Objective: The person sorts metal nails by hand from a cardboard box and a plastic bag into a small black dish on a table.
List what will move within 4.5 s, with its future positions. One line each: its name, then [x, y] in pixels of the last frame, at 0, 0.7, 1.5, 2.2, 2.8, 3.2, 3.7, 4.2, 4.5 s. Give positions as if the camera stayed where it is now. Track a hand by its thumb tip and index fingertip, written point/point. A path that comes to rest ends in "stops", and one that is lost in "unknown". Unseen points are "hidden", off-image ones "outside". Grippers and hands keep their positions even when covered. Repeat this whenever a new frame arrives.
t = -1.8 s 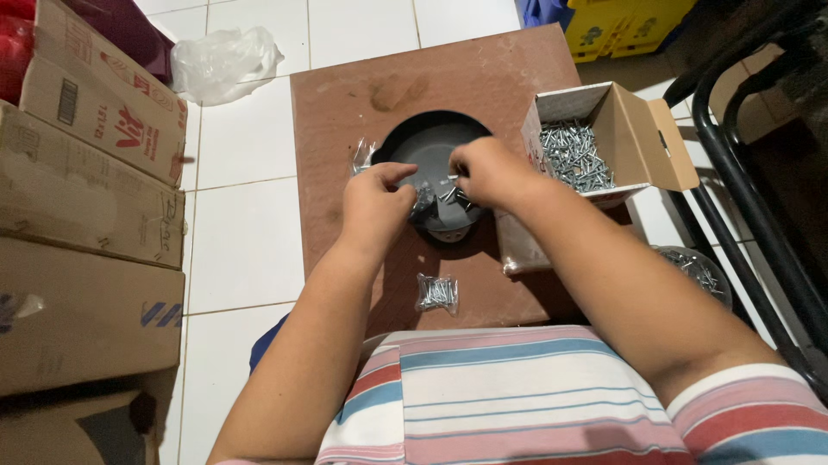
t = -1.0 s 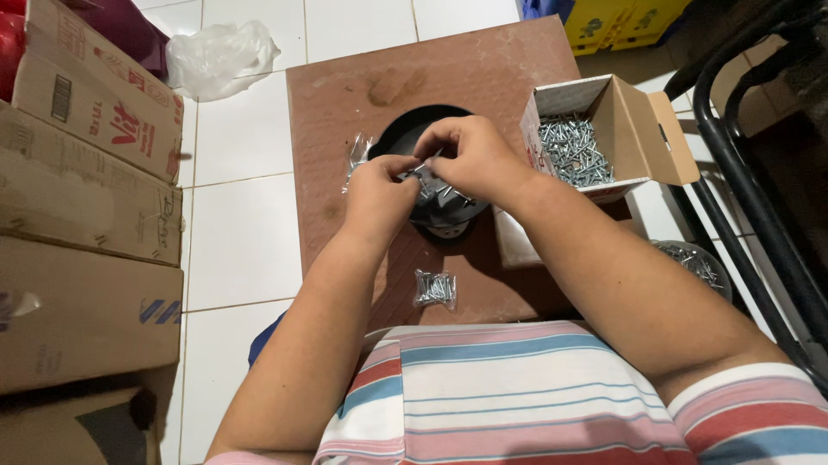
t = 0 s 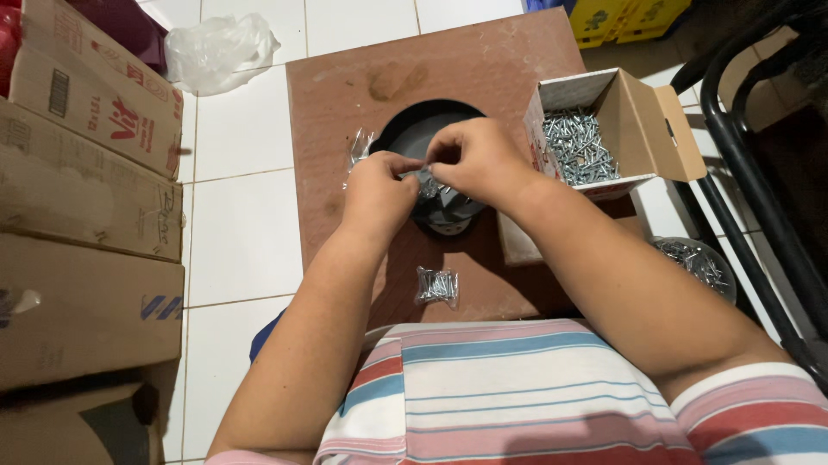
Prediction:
small clear plastic bag of nails: [426, 186] [424, 192] [426, 185] [429, 186] [424, 181] [412, 171] [414, 177] [420, 180] [421, 183]
left hand: [405, 177]/[420, 163] [400, 179]/[416, 162] [402, 182]/[419, 161] [410, 176]/[420, 157] [404, 177]/[417, 159] [392, 173]/[405, 146] [398, 176]/[409, 152] [409, 174]/[416, 153] [405, 175]/[415, 156]
right hand: [436, 168]/[427, 160] [465, 194]/[452, 182] [439, 159]/[426, 150] [433, 165]/[415, 155] [450, 148]/[433, 144] [484, 173]/[470, 172] [460, 189]/[467, 172] [416, 163]/[406, 155] [430, 142]/[416, 138]

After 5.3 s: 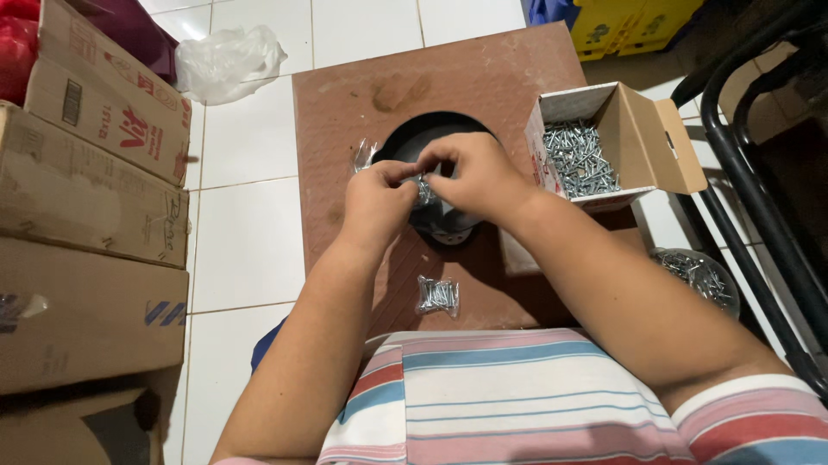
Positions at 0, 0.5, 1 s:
small clear plastic bag of nails: [423, 190] [438, 177] [432, 210]
left hand: [409, 188]/[420, 165] [453, 204]/[424, 139] [455, 227]/[439, 199]
right hand: [428, 174]/[414, 166] [444, 181]/[448, 187] [442, 192]/[452, 197]

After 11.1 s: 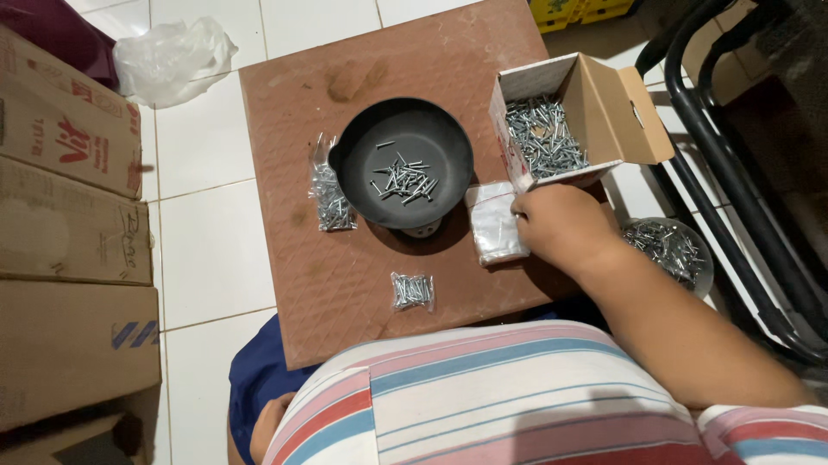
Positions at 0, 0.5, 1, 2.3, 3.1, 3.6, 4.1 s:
small clear plastic bag: [495, 226] [495, 226] [496, 227] [474, 277] [454, 288] [456, 281] [449, 305]
right hand: [523, 218]/[516, 219] [505, 218]/[499, 215] [516, 213]/[508, 207] [471, 261]/[465, 248] [476, 280]/[466, 273] [481, 273]/[474, 270] [462, 314]/[466, 311]

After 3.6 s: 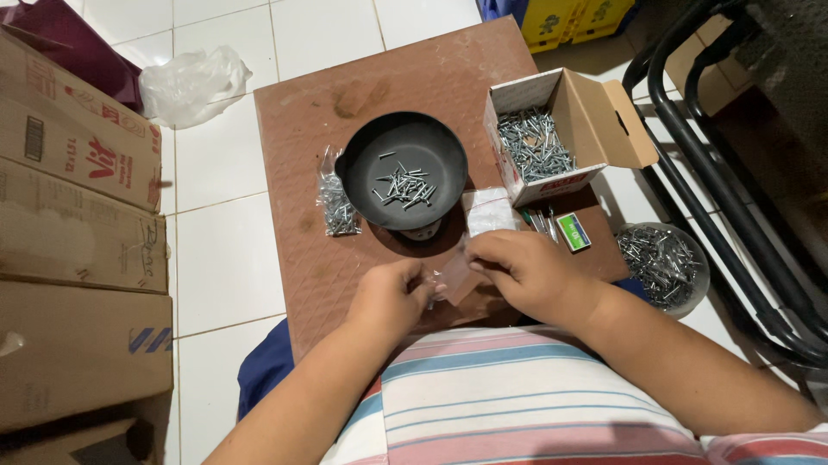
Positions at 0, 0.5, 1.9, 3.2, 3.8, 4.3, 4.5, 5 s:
small clear plastic bag: [453, 276] [445, 295] [395, 198] [399, 176] [399, 178] [374, 173] [360, 172] [368, 185]
left hand: [434, 292]/[428, 284] [436, 286]/[446, 286] [377, 186]/[384, 176] [400, 178]/[401, 161] [399, 173]/[399, 159] [359, 165]/[361, 140] [342, 167]/[344, 138] [353, 178]/[355, 156]
right hand: [474, 265]/[468, 263] [457, 304]/[461, 301] [423, 198]/[413, 191] [413, 166]/[395, 152] [411, 166]/[391, 156] [421, 149]/[403, 142] [395, 177]/[381, 159] [414, 207]/[403, 196]

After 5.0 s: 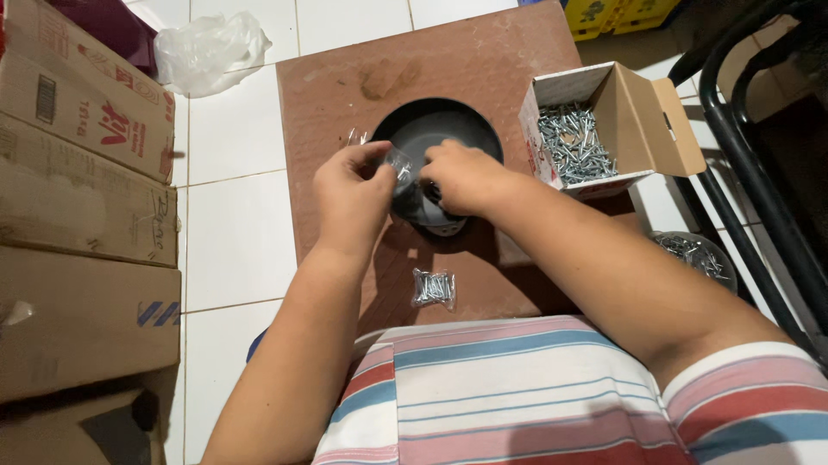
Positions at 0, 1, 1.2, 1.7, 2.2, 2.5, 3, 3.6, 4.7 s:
small clear plastic bag: [401, 177] [426, 183] [425, 183] [428, 188] [421, 191] [417, 196] [417, 191] [420, 196] [407, 195]
left hand: [385, 169]/[389, 145] [411, 174]/[417, 154] [410, 171]/[415, 154] [411, 174]/[422, 154] [397, 166]/[411, 158] [394, 183]/[409, 170] [403, 179]/[411, 166] [404, 182]/[423, 169] [391, 177]/[405, 156]
right hand: [442, 201]/[431, 189] [425, 148]/[417, 137] [423, 157]/[412, 153] [428, 168]/[416, 162] [441, 158]/[429, 169] [434, 161]/[423, 155] [458, 200]/[447, 180] [453, 175]/[444, 169] [458, 206]/[442, 182]

